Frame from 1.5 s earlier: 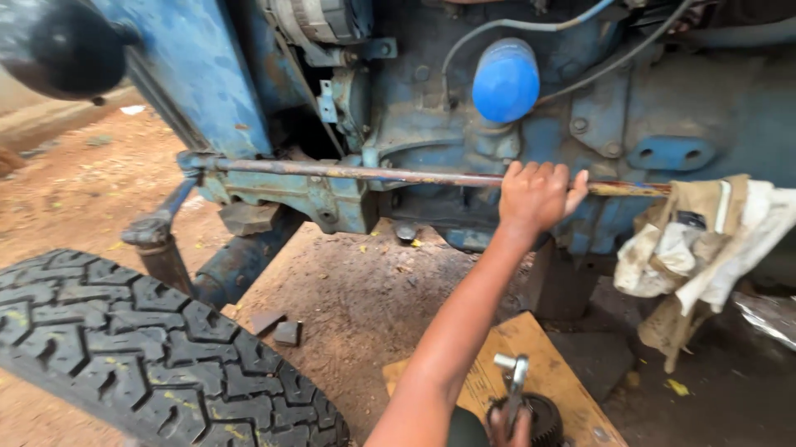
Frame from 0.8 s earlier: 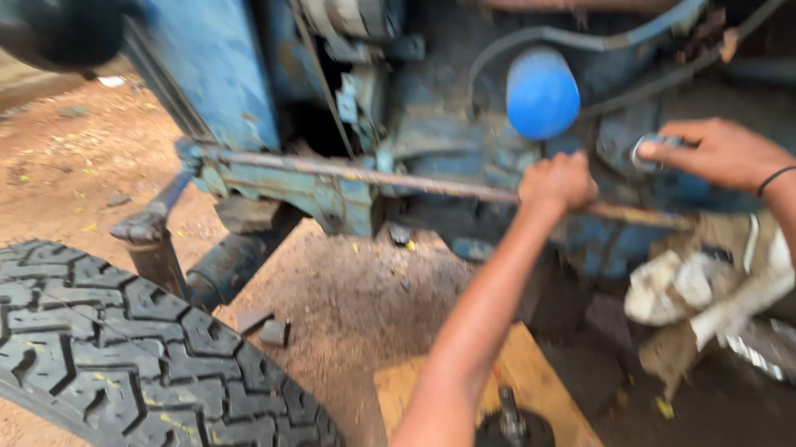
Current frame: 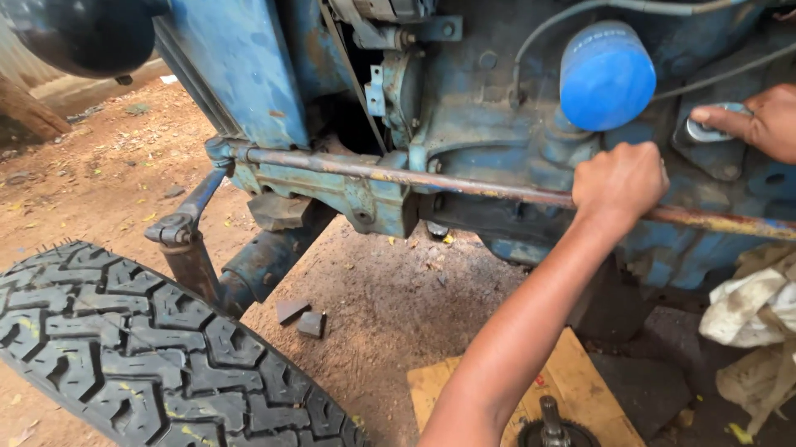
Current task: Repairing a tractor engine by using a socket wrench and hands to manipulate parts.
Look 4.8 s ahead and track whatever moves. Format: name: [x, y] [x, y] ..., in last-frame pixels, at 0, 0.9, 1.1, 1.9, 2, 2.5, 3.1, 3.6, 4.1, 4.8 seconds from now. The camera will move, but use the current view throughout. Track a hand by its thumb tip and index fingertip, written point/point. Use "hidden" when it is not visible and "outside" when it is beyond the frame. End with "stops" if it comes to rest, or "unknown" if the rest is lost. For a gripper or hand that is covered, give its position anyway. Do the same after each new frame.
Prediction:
chrome ratchet socket wrench: [752, 120] [740, 159] [747, 173] [747, 181] [743, 177] [741, 148] [735, 102] [757, 148] [766, 151] [773, 148]
left hand: [650, 166]/[642, 170] [702, 166]/[684, 108] [695, 167]/[699, 115] [689, 165]/[690, 124] [684, 166]/[689, 127] [679, 156]/[693, 125] [641, 165]/[642, 147] [638, 170]/[695, 107] [638, 172]/[696, 110] [653, 172]/[699, 116]
right hand: [702, 127]/[725, 137] [710, 146]/[712, 168] [715, 175]/[717, 145] [722, 171]/[728, 156] [708, 178]/[725, 154] [698, 144]/[722, 136] [696, 125]/[724, 118] [695, 134]/[743, 158] [711, 119]/[742, 153] [707, 136]/[731, 151]

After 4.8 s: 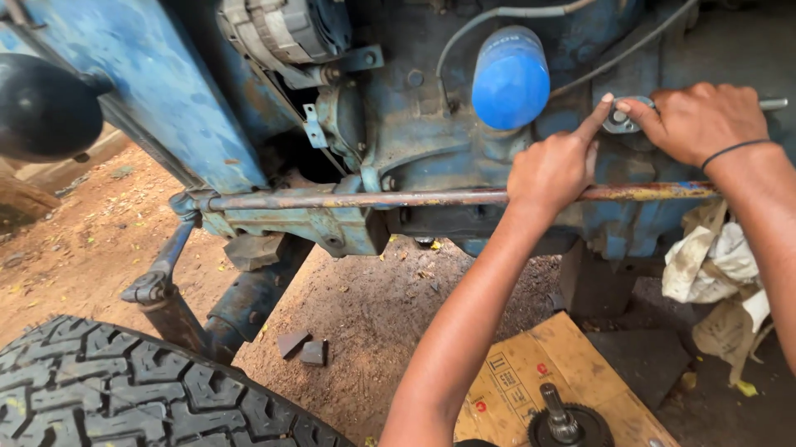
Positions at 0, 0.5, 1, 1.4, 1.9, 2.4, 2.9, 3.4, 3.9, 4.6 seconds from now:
chrome ratchet socket wrench: [687, 110] [686, 100] [673, 104] [679, 119] [668, 135] [676, 115] [671, 72] [673, 90] [668, 97] [676, 99]
left hand: [582, 154]/[609, 95] [617, 109]/[608, 79] [611, 103]/[612, 91] [614, 103]/[621, 89] [608, 101]/[620, 90] [615, 106]/[619, 111] [605, 99]/[610, 107] [615, 92]/[626, 104] [653, 72]/[626, 94] [656, 74]/[628, 98]
right hand: [628, 111]/[659, 118] [626, 100]/[657, 102] [628, 116]/[658, 103] [638, 151]/[703, 131] [612, 161]/[687, 140] [667, 121]/[691, 116] [682, 71]/[685, 58] [645, 126]/[697, 81] [647, 127]/[681, 87] [654, 122]/[692, 101]

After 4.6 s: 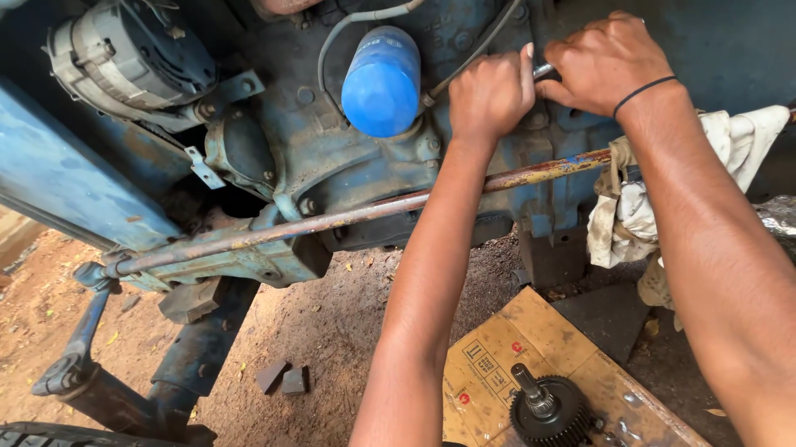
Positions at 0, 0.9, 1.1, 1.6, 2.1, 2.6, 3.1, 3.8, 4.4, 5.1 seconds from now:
chrome ratchet socket wrench: [555, 67] [555, 77] [555, 79] [555, 79] [553, 69] [559, 83] [572, 84] [606, 104] [612, 91] [600, 111]
left hand: [528, 46]/[512, 74] [534, 59]/[520, 81] [535, 61]/[521, 83] [537, 59]/[521, 82] [535, 65]/[524, 66] [485, 73]/[483, 80] [510, 82]/[511, 75] [548, 113]/[549, 114] [549, 110]/[554, 108] [542, 102]/[553, 109]
right hand: [542, 93]/[572, 66] [541, 96]/[574, 76] [542, 100]/[578, 82] [540, 101]/[579, 85] [543, 102]/[561, 78] [527, 107]/[567, 90] [540, 104]/[581, 95] [582, 127]/[615, 110] [597, 107]/[627, 93] [579, 127]/[582, 100]

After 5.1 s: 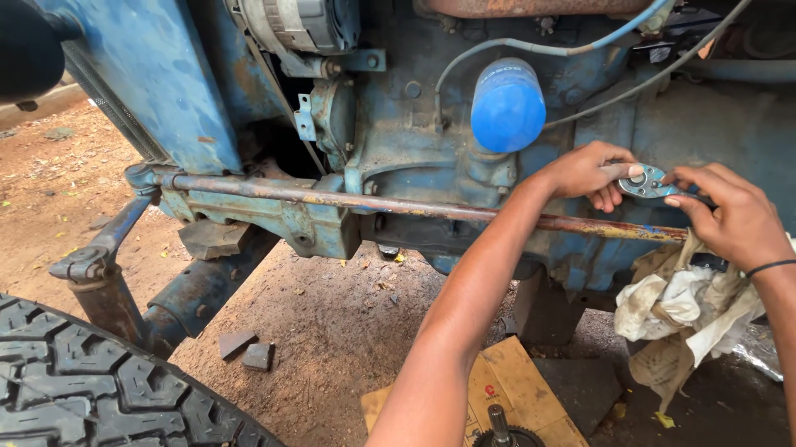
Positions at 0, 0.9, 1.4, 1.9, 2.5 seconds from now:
chrome ratchet socket wrench: [692, 194] [694, 179] [686, 174] [686, 180] [665, 151]
left hand: [638, 167]/[639, 178] [635, 166]/[633, 176] [633, 170]/[621, 168] [636, 253]/[616, 159] [649, 259]/[621, 166]
right hand: [670, 201]/[680, 178] [710, 169]/[724, 172] [720, 179]/[727, 153] [709, 183]/[696, 160] [704, 152]/[691, 142]

